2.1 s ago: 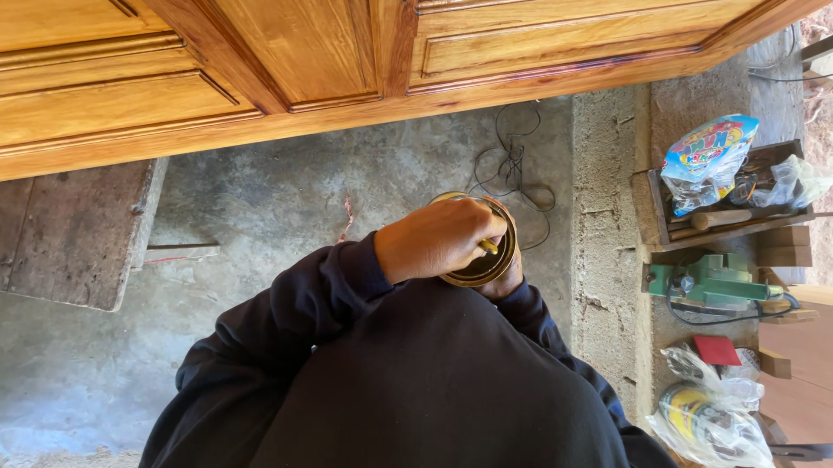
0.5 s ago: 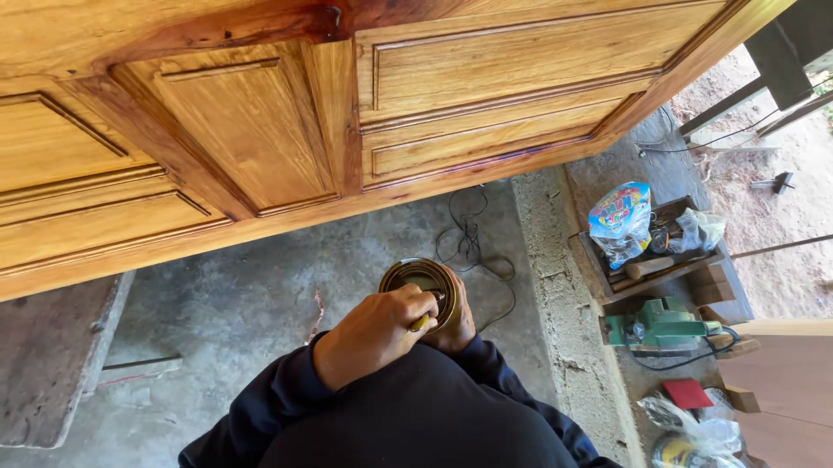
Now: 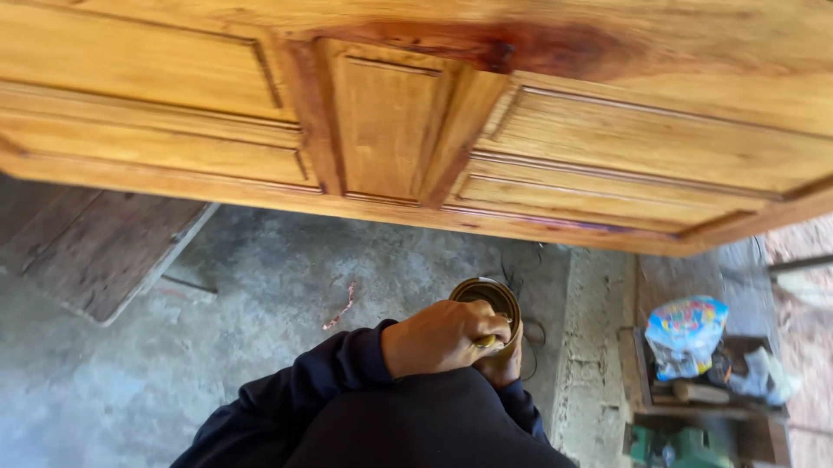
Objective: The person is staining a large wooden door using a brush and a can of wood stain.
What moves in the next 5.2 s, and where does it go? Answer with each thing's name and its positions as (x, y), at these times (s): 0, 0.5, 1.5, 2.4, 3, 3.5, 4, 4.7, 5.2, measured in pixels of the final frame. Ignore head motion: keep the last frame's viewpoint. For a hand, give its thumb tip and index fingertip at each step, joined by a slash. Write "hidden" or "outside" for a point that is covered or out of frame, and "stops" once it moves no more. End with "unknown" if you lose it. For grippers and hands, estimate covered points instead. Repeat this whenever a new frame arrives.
blue and yellow paintbrush: (489, 341) (453, 325) (423, 318) (406, 310) (410, 310) (409, 309) (413, 249) (442, 114) (468, 120)
open can of wood stain: (485, 313) (463, 304) (477, 300) (454, 279) (462, 282) (461, 283) (474, 262) (504, 303) (512, 309)
left hand: (498, 345)/(495, 340) (467, 334)/(465, 327) (433, 335)/(426, 321) (408, 338)/(413, 328) (413, 336)/(414, 328) (411, 336)/(411, 329) (408, 270)/(414, 263) (443, 149)/(445, 130) (488, 152)/(491, 135)
right hand: (468, 338)/(490, 317) (442, 325)/(462, 300) (449, 331)/(482, 285) (429, 314)/(461, 264) (436, 317)/(472, 265) (438, 318)/(478, 273) (447, 298)/(483, 254) (478, 332)/(512, 301) (485, 335)/(521, 307)

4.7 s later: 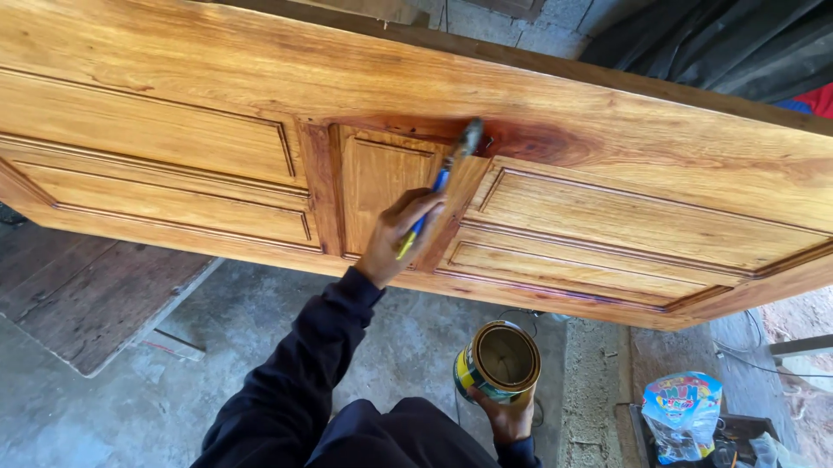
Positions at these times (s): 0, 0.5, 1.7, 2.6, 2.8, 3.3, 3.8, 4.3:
blue and yellow paintbrush: (441, 182) (466, 187) (487, 183) (413, 180) (493, 197) (415, 195) (366, 189) (295, 162)
open can of wood stain: (498, 363) (506, 369) (507, 376) (518, 372) (526, 376) (509, 366) (467, 362) (464, 370)
left hand: (441, 212)/(443, 196) (484, 216)/(487, 201) (511, 215)/(506, 200) (436, 207)/(432, 191) (515, 230)/(518, 216) (422, 229)/(426, 214) (377, 212)/(382, 211) (302, 197)/(306, 186)
right hand: (471, 391)/(506, 361) (477, 394)/(515, 368) (478, 401)/(515, 373) (496, 401)/(531, 365) (500, 408)/(537, 367) (485, 397)/(523, 357) (441, 388)/(480, 356) (434, 393)/(478, 369)

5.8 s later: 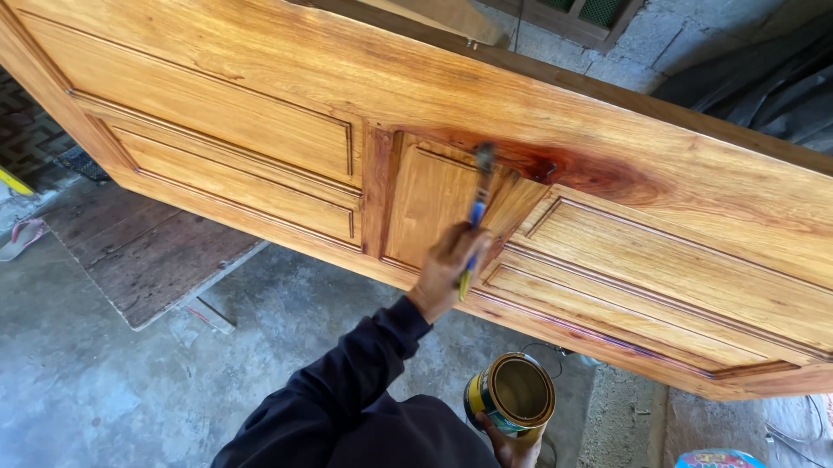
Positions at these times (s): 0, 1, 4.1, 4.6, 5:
blue and yellow paintbrush: (476, 213) (536, 228) (313, 233) (369, 305) (387, 332)
open can of wood stain: (512, 395) (544, 408) hidden (488, 421) (485, 462)
left hand: (482, 243)/(485, 230) (545, 258)/(547, 248) (318, 230)/(315, 231) (380, 308)/(377, 301) (397, 338)/(392, 332)
right hand: (481, 415)/(531, 392) (515, 430)/(559, 403) unknown

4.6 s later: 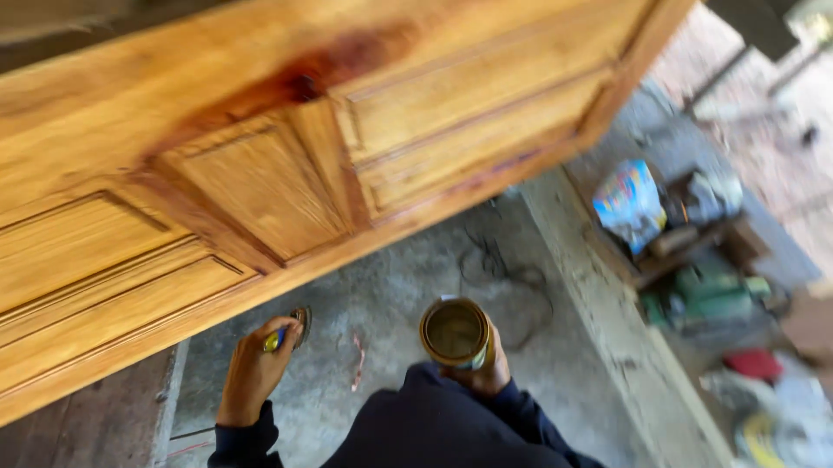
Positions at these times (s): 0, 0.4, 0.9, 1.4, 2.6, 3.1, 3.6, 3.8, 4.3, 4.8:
blue and yellow paintbrush: (286, 333) (325, 337) (374, 324) (456, 315) (397, 270) (415, 237) (480, 256) (512, 246) (553, 219) (545, 228)
open can of wood stain: (457, 334) (475, 364) (516, 347) (579, 334) (618, 295) (603, 285) (564, 254) (566, 231) (537, 237) (531, 251)
left hand: (298, 328)/(292, 323) (338, 335)/(331, 333) (385, 328)/(379, 323) (464, 315)/(460, 309) (400, 259)/(397, 267) (413, 230)/(414, 235) (471, 251)/(478, 248) (507, 246)/(513, 241) (561, 224)/(557, 215) (556, 231)/(549, 227)
right hand: (449, 375)/(477, 317) (456, 398)/(503, 346) (497, 384)/(540, 329) (600, 354)/(587, 316) (579, 314)/(624, 293) (565, 308)/(609, 284) (537, 288)/(576, 240) (538, 266)/(558, 212) (530, 252)/(529, 214) (554, 246)/(529, 228)

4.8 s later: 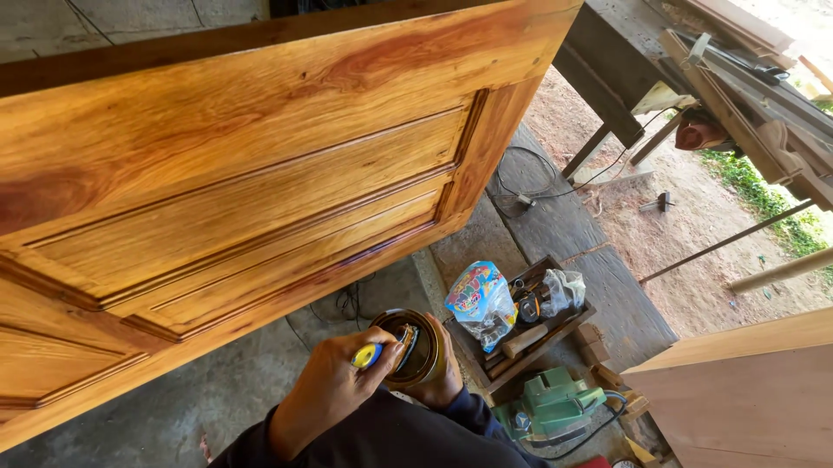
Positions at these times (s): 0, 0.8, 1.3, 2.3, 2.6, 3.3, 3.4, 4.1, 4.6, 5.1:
blue and yellow paintbrush: (388, 348) (340, 387) (351, 400) (362, 394) (366, 389) (370, 390) (371, 390) (361, 418) (326, 434) (281, 449)
open can of wood stain: (407, 348) (382, 360) (380, 369) (388, 378) (382, 384) (381, 388) (382, 389) (385, 386) (378, 373) (363, 377)
left hand: (398, 351)/(393, 346) (351, 391)/(347, 379) (367, 415)/(355, 400) (355, 406)/(355, 395) (359, 401)/(357, 390) (361, 400)/(360, 392) (362, 400)/(362, 392) (366, 427)/(366, 415) (337, 446)/(335, 427) (294, 456)/(293, 438)
right hand: (426, 346)/(410, 319) (408, 338)/(379, 329) (394, 330)/(353, 343) (414, 358)/(381, 367) (388, 345)/(351, 355) (386, 354)/(349, 361) (389, 355)/(350, 363) (396, 368)/(364, 367) (370, 418)/(367, 372) (356, 428)/(358, 370)

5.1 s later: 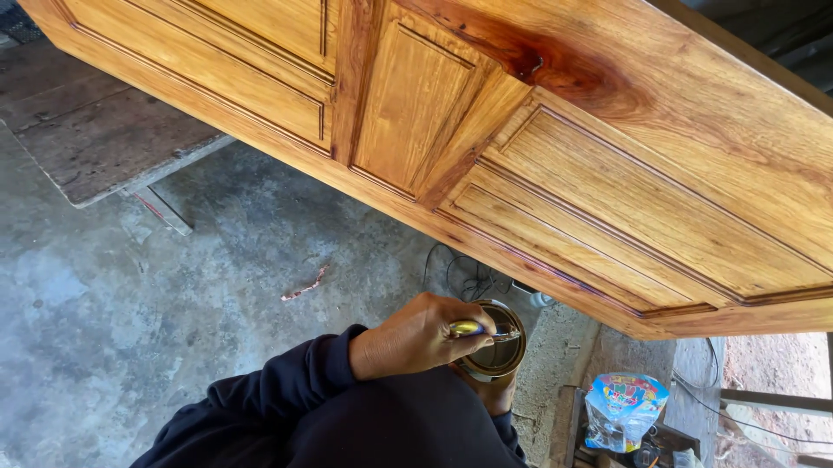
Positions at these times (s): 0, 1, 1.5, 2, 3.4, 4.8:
blue and yellow paintbrush: (482, 333) (440, 327) (404, 319) (414, 300) (307, 96) (320, 131)
open can of wood stain: (489, 341) (482, 331) (469, 304) (465, 293) (517, 289) (501, 288)
left hand: (487, 346)/(494, 334) (446, 341)/(449, 332) (417, 343)/(408, 329) (413, 314)/(414, 307) (281, 106)/(292, 105) (302, 133)/(310, 136)
right hand: (453, 366)/(489, 332) (449, 357)/(477, 332) (432, 332)/(462, 299) (433, 322)/(454, 294) (497, 313)/(510, 286) (482, 309)/(500, 282)

